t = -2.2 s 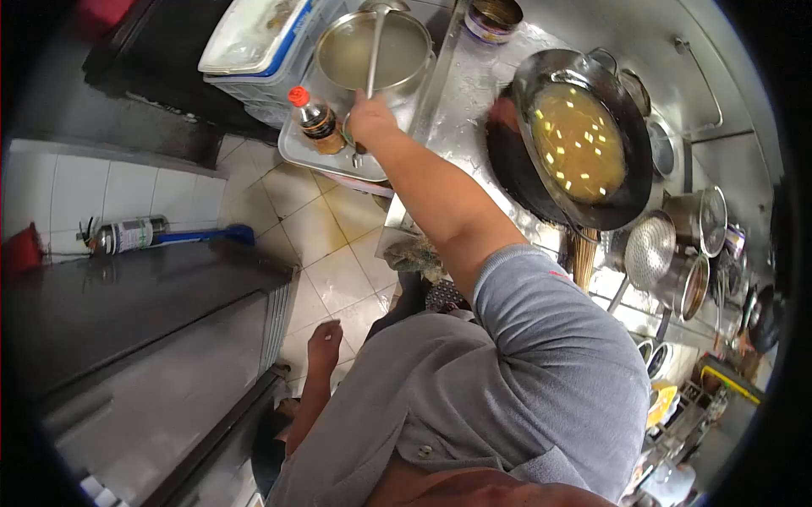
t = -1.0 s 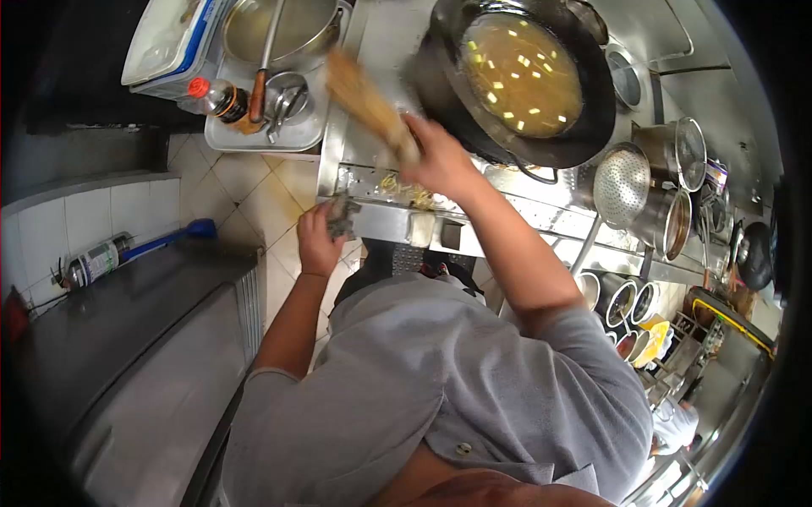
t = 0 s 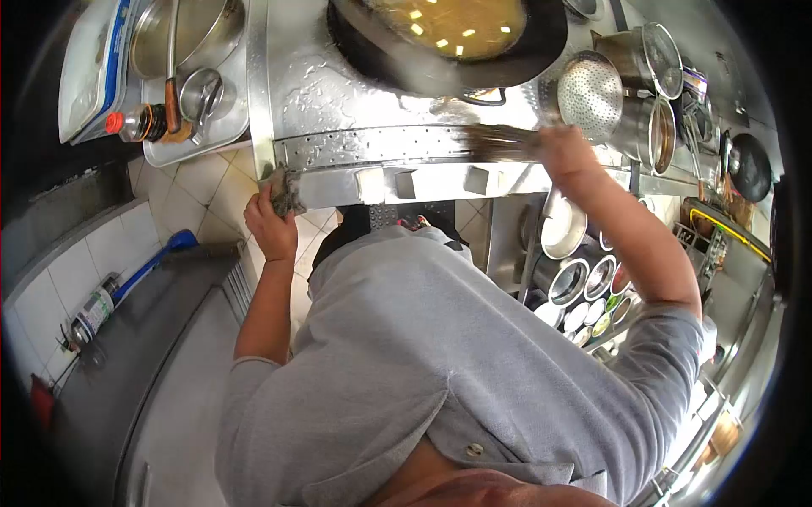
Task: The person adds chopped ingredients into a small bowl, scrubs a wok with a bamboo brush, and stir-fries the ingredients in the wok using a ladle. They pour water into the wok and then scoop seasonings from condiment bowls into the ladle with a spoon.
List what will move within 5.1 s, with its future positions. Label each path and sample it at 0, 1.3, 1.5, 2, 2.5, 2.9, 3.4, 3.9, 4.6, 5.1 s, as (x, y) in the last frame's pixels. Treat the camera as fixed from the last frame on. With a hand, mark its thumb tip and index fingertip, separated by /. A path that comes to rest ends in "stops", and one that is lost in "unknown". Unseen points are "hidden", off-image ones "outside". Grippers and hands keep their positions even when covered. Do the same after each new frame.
bamboo wok brush: (507, 143) (548, 118) (520, 118) (520, 120) (532, 130) (524, 137) stops
gray cleaning rag: (284, 191) (320, 175) (318, 172) (309, 187) stops
fine wire mesh strainer: (662, 61) (662, 61) (662, 61) (662, 61) (662, 61) (662, 61) (676, 65) outside (705, 94) (700, 94)
left hand: (288, 211)/(267, 185) (324, 198)/(311, 171) (323, 196)/(306, 169) (493, 151)/(506, 122) (516, 120)/(525, 98) (501, 150)/(510, 126) (383, 197)/(387, 182) (347, 247)/(346, 234) (413, 215)/(413, 204) (459, 229)/(461, 216)
right hand: (549, 155)/(542, 151) (562, 174)/(569, 150) (512, 174)/(535, 148) (516, 169)/(539, 142) (561, 191)/(555, 177) (527, 191)/(515, 176) (665, 136)/(665, 130) outside (660, 146)/(655, 139) (666, 199)/(655, 191)

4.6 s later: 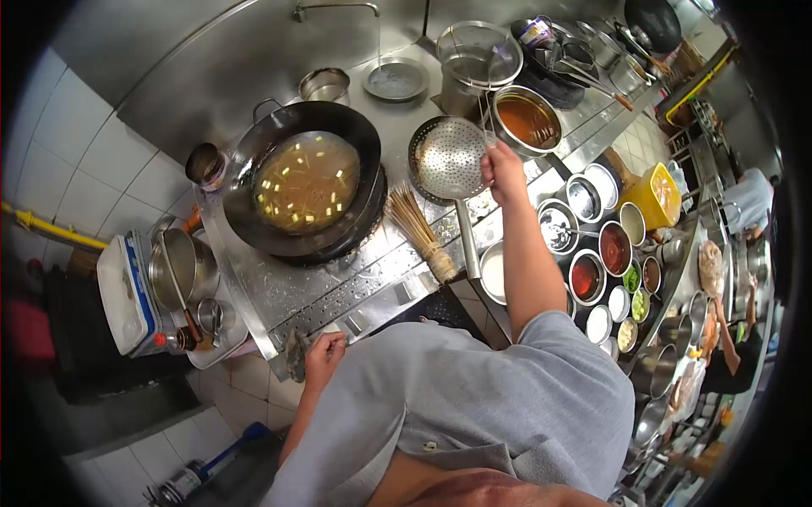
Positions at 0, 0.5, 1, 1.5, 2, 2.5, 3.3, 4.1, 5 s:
left hand: (343, 343)/(340, 336) (349, 338)/(350, 329) (354, 360)/(365, 344) (341, 364)/(353, 345) (327, 376)/(329, 375) (334, 388)/(333, 387) (343, 427)/(341, 422) (340, 429)/(339, 423) (337, 435)/(337, 427)
right hand: (487, 145)/(483, 143) (537, 172)/(526, 177) (468, 199)/(475, 176) (516, 138)/(520, 125) (464, 186)/(467, 166) (427, 333)/(431, 326) (459, 344)/(464, 340) (455, 345)/(459, 340) (451, 338)/(454, 331)

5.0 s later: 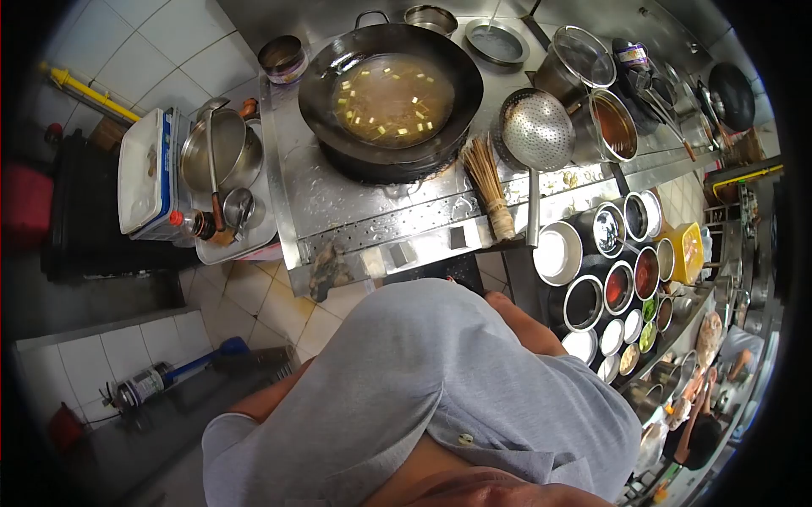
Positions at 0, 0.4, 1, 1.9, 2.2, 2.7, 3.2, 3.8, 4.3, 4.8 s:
long steel ladle with wooden handle: (211, 162) (211, 162) (215, 163) (477, 170) (601, 296) (627, 342) (628, 366) (631, 372) (635, 376) (634, 369)
small metal seasoning spoon: hidden hidden hidden (604, 382) (604, 382) (619, 372) (619, 383) (610, 373) (633, 377) (610, 386)
left hand: (334, 370)/(336, 361) (282, 274)/(275, 254) (230, 201)/(213, 193) (428, 263)/(425, 247) (552, 347)/(542, 322) (582, 377)/(578, 355) (591, 386)/(587, 369) (592, 390)/(591, 373) stops
right hand: (478, 302)/(482, 297) (483, 301)/(485, 301) (487, 318)/(490, 317) (563, 380)/(555, 384) (601, 398)/(598, 398) (626, 379)/(623, 376) (631, 398)/(626, 391) (619, 380)/(614, 376) (638, 391)/(636, 385) (620, 393)/(615, 388)

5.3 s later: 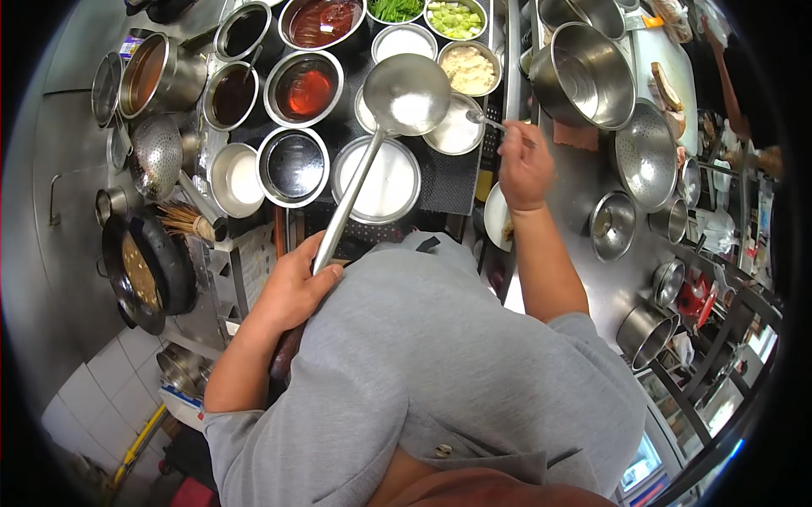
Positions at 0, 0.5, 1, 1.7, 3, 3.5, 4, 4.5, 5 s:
long steel ladle with wooden handle: (364, 167) (365, 164) (364, 161) (359, 161) (354, 134) (370, 124) (358, 120) (364, 117) (372, 120)
small metal seasoning spoon: (488, 122) (491, 110) (481, 123) (468, 118) (509, 87) (489, 73) (512, 84) (490, 76) (473, 61)
left hand: (340, 270)/(335, 237) (340, 267)/(334, 232) (338, 266)/(333, 232) (334, 268)/(329, 234) (331, 236)/(326, 200) (345, 225)/(339, 195) (337, 220)/(328, 188) (340, 219)/(334, 190) (346, 218)/(340, 189)
right hand: (510, 132)/(506, 126) (532, 110)/(513, 107) (501, 123)/(488, 123) (490, 123)/(482, 122) (538, 93)/(525, 87) (514, 80)/(508, 76) (542, 90)/(526, 84) (511, 78)/(497, 76) (490, 80)/(485, 72)

